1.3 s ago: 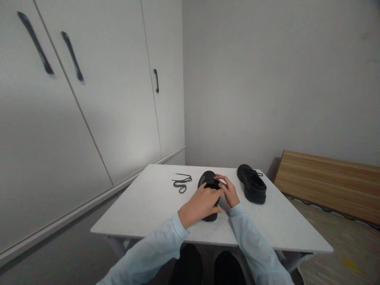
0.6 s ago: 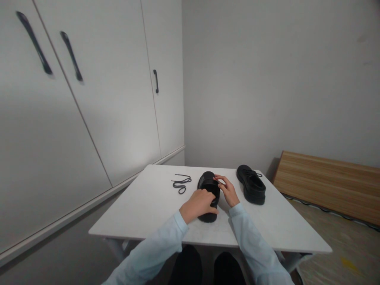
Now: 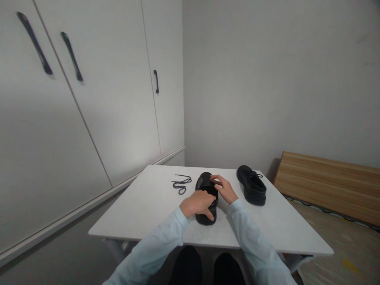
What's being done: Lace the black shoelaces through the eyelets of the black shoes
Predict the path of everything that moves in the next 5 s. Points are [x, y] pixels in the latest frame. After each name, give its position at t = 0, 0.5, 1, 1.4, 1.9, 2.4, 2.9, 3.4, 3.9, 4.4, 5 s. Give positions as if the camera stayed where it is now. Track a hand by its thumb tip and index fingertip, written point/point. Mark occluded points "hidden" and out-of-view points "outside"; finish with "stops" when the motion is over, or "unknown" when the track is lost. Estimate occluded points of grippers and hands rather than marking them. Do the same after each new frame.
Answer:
black shoelace: [181, 184] [181, 184] [181, 184] [181, 184] [181, 184] [173, 190] [173, 189] stops
left hand: [214, 220]/[211, 205] [214, 221]/[210, 209] [210, 176]/[211, 177] [186, 173]/[188, 169] [192, 180]/[192, 181] [187, 179]/[182, 179] [187, 179]/[186, 179] [195, 179]/[195, 180] [197, 184]/[196, 184] stops
right hand: [216, 186]/[211, 180] [211, 184]/[205, 180] [213, 179]/[207, 182] [213, 181]/[208, 182] [214, 181]/[208, 182] [214, 182]/[208, 182] [217, 183]/[208, 183] [216, 183]/[208, 183] [210, 184]/[205, 183] [210, 188]/[203, 178] [204, 186]/[204, 186]

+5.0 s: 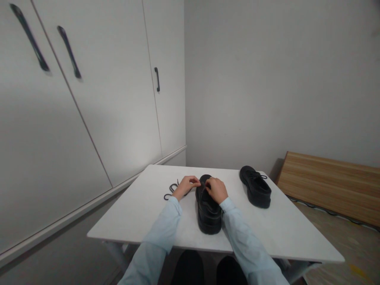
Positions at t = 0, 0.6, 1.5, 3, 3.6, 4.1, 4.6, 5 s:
black shoelace: [176, 190] [177, 190] [179, 188] [180, 188] [180, 188] [182, 188] [190, 189] [190, 189]
left hand: [202, 184]/[199, 185] [205, 179]/[207, 182] [210, 180]/[213, 184] [216, 185]/[216, 182] [216, 185]/[215, 183] [213, 177]/[213, 180] [185, 179]/[179, 180] [188, 177]/[188, 178]
right hand: [206, 187]/[206, 187] [209, 182]/[206, 183] [218, 182]/[217, 179] [215, 181]/[220, 187] [216, 181]/[220, 187] [224, 177]/[228, 184] [231, 173]/[230, 176] [227, 174]/[226, 177]

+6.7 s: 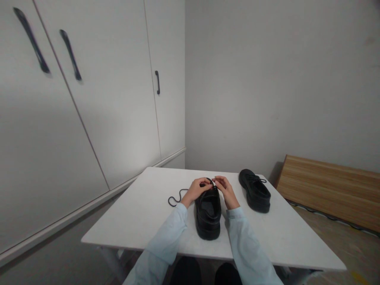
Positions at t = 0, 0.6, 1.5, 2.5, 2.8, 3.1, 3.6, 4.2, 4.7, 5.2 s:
black shoelace: [183, 192] [203, 181] [208, 160] [210, 144] [205, 147] [191, 158] [191, 179] [183, 186] stops
left hand: [213, 186]/[212, 186] [210, 183]/[208, 182] [216, 135]/[211, 135] [214, 107]/[212, 106] [204, 113]/[202, 113] [187, 128]/[186, 129] [194, 157]/[193, 157] [196, 185]/[197, 185] [199, 190]/[200, 190] [200, 189]/[199, 190]
right hand: [216, 182]/[215, 178] [211, 190]/[211, 181] [210, 191]/[211, 182] [210, 191]/[212, 182] [210, 191]/[211, 182] [210, 190]/[211, 182] [212, 190]/[210, 181] [210, 188]/[206, 189] [209, 192]/[205, 189] [209, 194]/[204, 191]

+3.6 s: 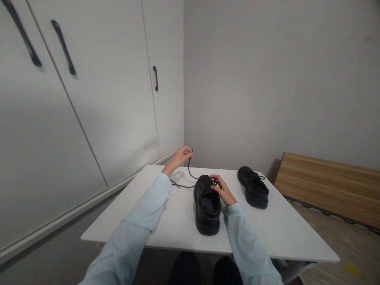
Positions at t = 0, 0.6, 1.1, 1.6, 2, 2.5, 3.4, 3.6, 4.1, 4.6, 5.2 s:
black shoelace: [191, 176] [182, 184] [181, 185] [180, 185] [181, 184] [189, 185] [188, 185] [191, 185] [204, 183] [216, 182] [216, 183]
left hand: [194, 154]/[192, 154] [196, 182]/[197, 182] [199, 187]/[199, 187] [199, 186]/[199, 187] [200, 186]/[199, 188] [188, 182]/[188, 182] [194, 180]/[192, 176] [195, 184]/[194, 180] [197, 184]/[197, 179] [200, 187]/[200, 182] [205, 189]/[209, 181]
right hand: [211, 187]/[209, 178] [210, 185]/[205, 186] [209, 189]/[205, 186] [208, 191]/[203, 188] [206, 189]/[204, 188] [208, 186]/[207, 187] [216, 178]/[215, 181] [219, 176]/[219, 179] [231, 173]/[232, 176] [248, 172]/[249, 175] [261, 176]/[262, 177]

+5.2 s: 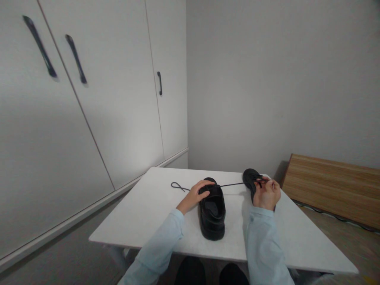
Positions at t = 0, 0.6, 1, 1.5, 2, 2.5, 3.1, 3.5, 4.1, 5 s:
black shoelace: [221, 186] [221, 186] [217, 189] [217, 189] [217, 189] [216, 188] [215, 188] [210, 188] [200, 187] [197, 187]
left hand: [210, 192]/[214, 184] [213, 193]/[219, 191] [212, 193]/[217, 193] [212, 193]/[218, 193] [215, 191]/[217, 189] [216, 192]/[218, 189] [218, 190]/[218, 190] [213, 183]/[212, 184] [195, 171]/[194, 172] [188, 168]/[187, 170]
right hand: [269, 179]/[270, 181] [241, 177]/[241, 177] [224, 186]/[224, 184] [221, 188]/[219, 185] [220, 188]/[218, 185] [220, 187]/[217, 185] [219, 187]/[219, 185] [216, 196]/[216, 181] stops

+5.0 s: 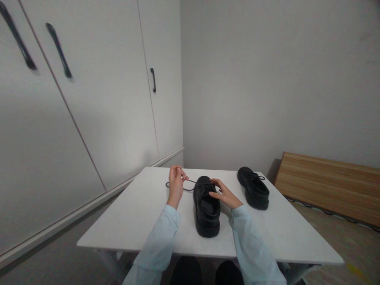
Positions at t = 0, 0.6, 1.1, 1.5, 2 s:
left hand: [181, 167]/[180, 169] [199, 183]/[198, 181] [203, 191]/[200, 191] [204, 192]/[201, 191] [206, 197]/[205, 180]
right hand: [210, 193]/[209, 181] [210, 194]/[209, 181] [206, 192]/[205, 192] stops

